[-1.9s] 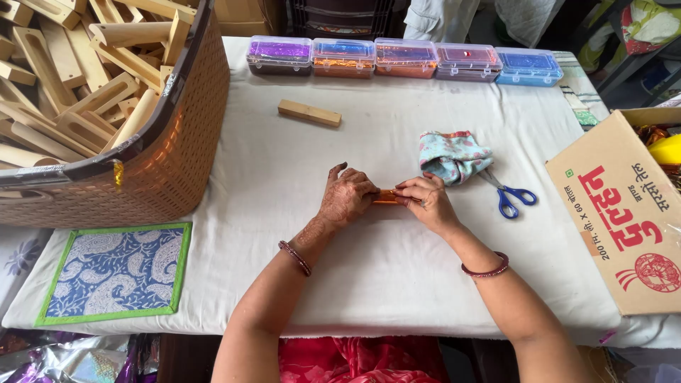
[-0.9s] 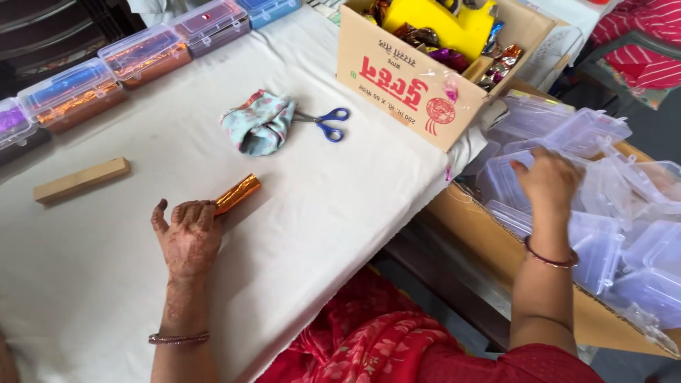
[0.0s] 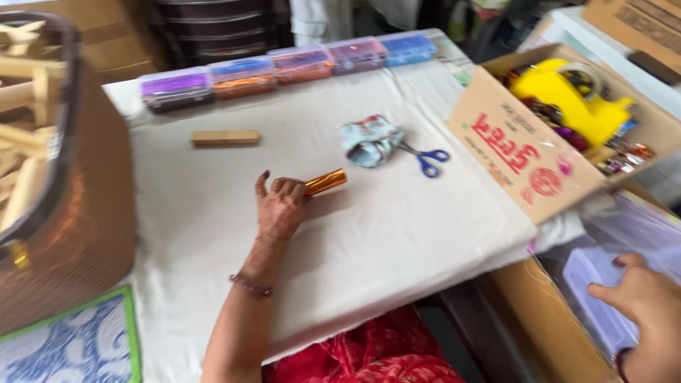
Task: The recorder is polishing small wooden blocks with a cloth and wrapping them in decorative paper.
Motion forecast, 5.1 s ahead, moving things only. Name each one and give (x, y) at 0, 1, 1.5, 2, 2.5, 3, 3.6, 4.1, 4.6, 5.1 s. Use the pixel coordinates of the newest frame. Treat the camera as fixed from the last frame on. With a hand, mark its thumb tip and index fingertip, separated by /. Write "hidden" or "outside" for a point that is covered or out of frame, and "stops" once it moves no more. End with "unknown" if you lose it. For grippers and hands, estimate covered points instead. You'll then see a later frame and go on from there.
orange foil-wrapped block: (319, 184) (287, 145) (337, 182) (329, 174) (316, 165) (322, 176) (318, 177) (305, 168) stops
clear plastic hinged box: (604, 293) (318, 176) (330, 172) (317, 167) (316, 160) (322, 169) (320, 172) (315, 175) (320, 175) (323, 168)
left hand: (308, 195)/(304, 187) (285, 168)/(273, 159) (326, 189)/(324, 178) (319, 186)/(317, 173) (303, 177)/(299, 166) (314, 187)/(314, 174) (314, 184)/(305, 166) (275, 175)/(277, 154) (285, 180)/(284, 161) (286, 183)/(289, 169)
right hand: (595, 290)/(626, 262) (341, 203)/(334, 169) (354, 154)/(377, 145) (344, 163)/(354, 153) (324, 201)/(319, 190) (335, 186)/(327, 174) (335, 178)/(330, 170) (323, 175)/(321, 160) (327, 174)/(320, 162) (327, 167)/(318, 160)

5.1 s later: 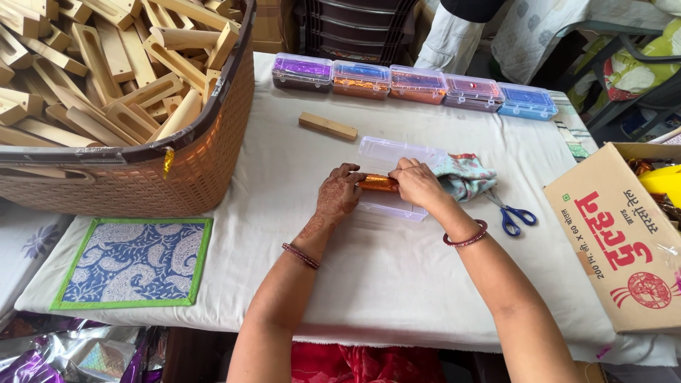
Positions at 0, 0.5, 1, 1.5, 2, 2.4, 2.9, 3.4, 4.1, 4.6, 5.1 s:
orange foil-wrapped block: (379, 183) (377, 178) (378, 177) (386, 185) (386, 163) (400, 129) stops
clear plastic hinged box: (395, 185) (394, 185) (390, 182) (385, 189) (384, 166) (398, 136) stops
light blue patterned cloth: (465, 177) (465, 177) (465, 177) (465, 177) (465, 177) (465, 177) (458, 169) (439, 173) (445, 172) (448, 175) (451, 174)
left hand: (356, 188)/(363, 176) (357, 185)/(361, 172) (358, 185)/(362, 175) (355, 190)/(361, 178) (334, 174)/(340, 173) (340, 177)/(346, 177) (343, 168)/(348, 167) (181, 56)/(175, 45) (161, 72)/(157, 63) (181, 94)/(193, 65) (140, 58)/(120, 23)
right hand: (398, 186)/(391, 176) (397, 185)/(395, 175) (400, 181)/(394, 175) (389, 205)/(406, 180) (394, 189)/(390, 180) (411, 146)/(408, 143) (445, 181)/(444, 161) (438, 178)/(432, 173) stops

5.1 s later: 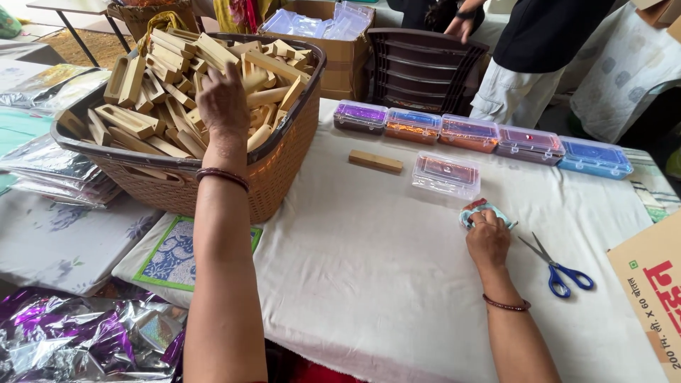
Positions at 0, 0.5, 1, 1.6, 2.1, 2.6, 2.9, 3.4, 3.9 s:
light blue patterned cloth: (482, 215) (485, 213) (491, 209) (425, 226) (473, 209) (438, 221) (446, 208) (451, 217) (413, 210)
slotted wooden block: (376, 162) (376, 162) (381, 171) (441, 229) (428, 225) (411, 226) (419, 224) (422, 221) (434, 202)
slotted wooden block: (240, 85) (378, 179) (380, 176) (439, 239) (429, 235) (412, 237) (418, 233) (425, 233) (411, 249)
left hand: (233, 99)/(225, 75) (389, 202)/(387, 168) (403, 189)/(386, 162) (399, 260)/(408, 235) (418, 257)/(400, 222) (404, 255)/(402, 220) (408, 253)/(402, 218) (410, 247)/(398, 224) (402, 206)/(411, 216)
right hand: (478, 225)/(473, 219) (477, 227)/(473, 218) (476, 225)/(475, 217) (404, 244)/(407, 228) (474, 214)/(477, 203) (436, 223)/(443, 213) (452, 220)/(447, 203) (453, 223)/(450, 217) (415, 236)/(405, 223)

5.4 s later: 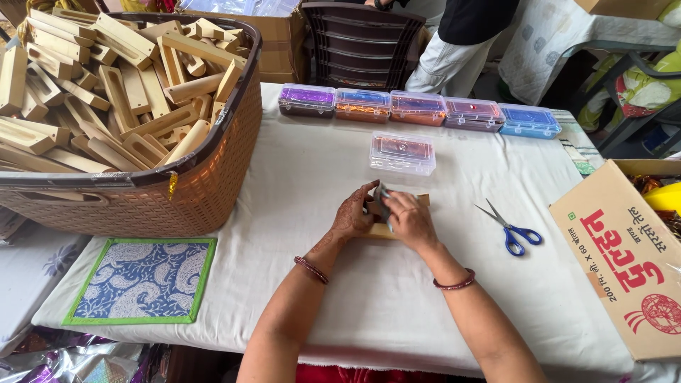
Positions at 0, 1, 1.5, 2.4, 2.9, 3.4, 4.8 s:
light blue patterned cloth: (384, 203) (420, 203) (379, 198) (388, 197) (421, 180) (393, 196) (425, 193)
slotted wooden block: (400, 203) (387, 200) (400, 199) (399, 198) (391, 193) (383, 204) (381, 193)
slotted wooden block: (383, 231) (383, 231) (383, 231) (383, 231) (383, 231) (383, 231) (396, 211)
left hand: (371, 215)/(376, 182) (378, 201)/(371, 192) (377, 210)/(372, 192) (371, 216)/(366, 202) (378, 203)/(371, 187) (363, 211)/(371, 199) (385, 227)/(371, 210)
right hand: (393, 211)/(387, 198) (415, 210)/(418, 190) (380, 222)/(373, 201) (388, 217)/(382, 200) (423, 194)/(424, 175) (402, 211)/(393, 198) (431, 203)/(427, 199)

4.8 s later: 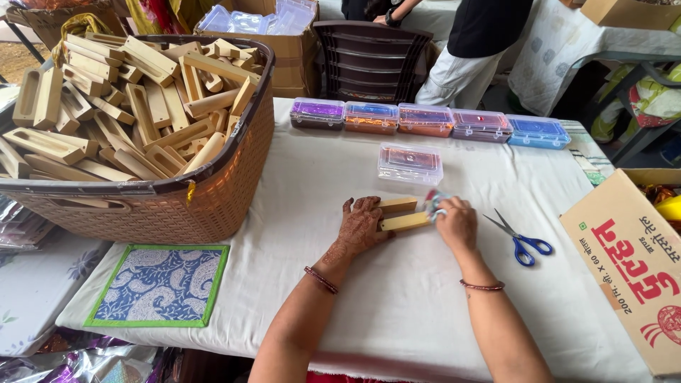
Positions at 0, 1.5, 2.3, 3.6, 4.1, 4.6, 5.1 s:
light blue patterned cloth: (433, 204) (421, 211) (444, 208) (422, 221) (428, 224) (411, 204) (433, 204)
slotted wooden block: (389, 204) (384, 206) (391, 206) (374, 194) (392, 223) (385, 220) (402, 216)
slotted wooden block: (403, 221) (397, 216) (414, 223) (405, 189) (398, 211) (386, 213) (398, 210)
left hand: (393, 237)/(380, 220) (384, 208)/(383, 219) (398, 223)/(382, 214) (387, 209)/(349, 180) (383, 232)/(379, 191) (387, 232)/(374, 213) (392, 237)/(381, 213)
right hand: (439, 214)/(435, 210) (432, 215)/(422, 197) (456, 206)/(454, 198) (412, 207)/(414, 198) (420, 229)/(415, 213) (405, 211)/(410, 194) (435, 204)/(436, 192)

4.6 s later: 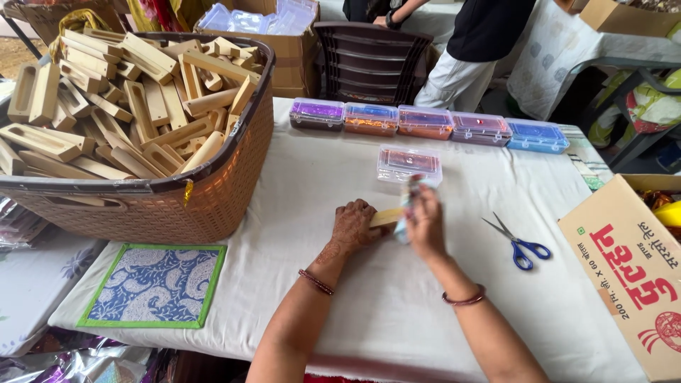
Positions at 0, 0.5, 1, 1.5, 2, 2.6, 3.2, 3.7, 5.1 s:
light blue patterned cloth: (410, 204) (432, 204) (415, 203) (385, 205) (432, 200) (437, 206) (417, 220) (391, 205) (384, 214)
slotted wooden block: (383, 219) (400, 216) (392, 224) (414, 220) (400, 220) (406, 220) (397, 220) (423, 222) (421, 225)
slotted wooden block: (385, 213) (398, 210) (390, 217) (413, 209) (398, 212) (404, 211) (395, 208) (412, 204) (415, 212)
left hand: (385, 232)/(372, 213) (391, 237)/(380, 212) (389, 238)/(379, 217) (383, 232)/(378, 213) (388, 236)/(379, 194) (389, 222)/(384, 210) (384, 227)/(383, 210) (391, 244)/(387, 210) (388, 238)/(372, 182)
right hand: (404, 211)/(409, 194) (433, 204)/(434, 192) (406, 209)/(412, 200) (375, 230)/(381, 211) (432, 201)/(436, 189) (442, 201)/(443, 193) (420, 213)/(422, 208) (388, 225)/(389, 210) (390, 223)/(384, 220)

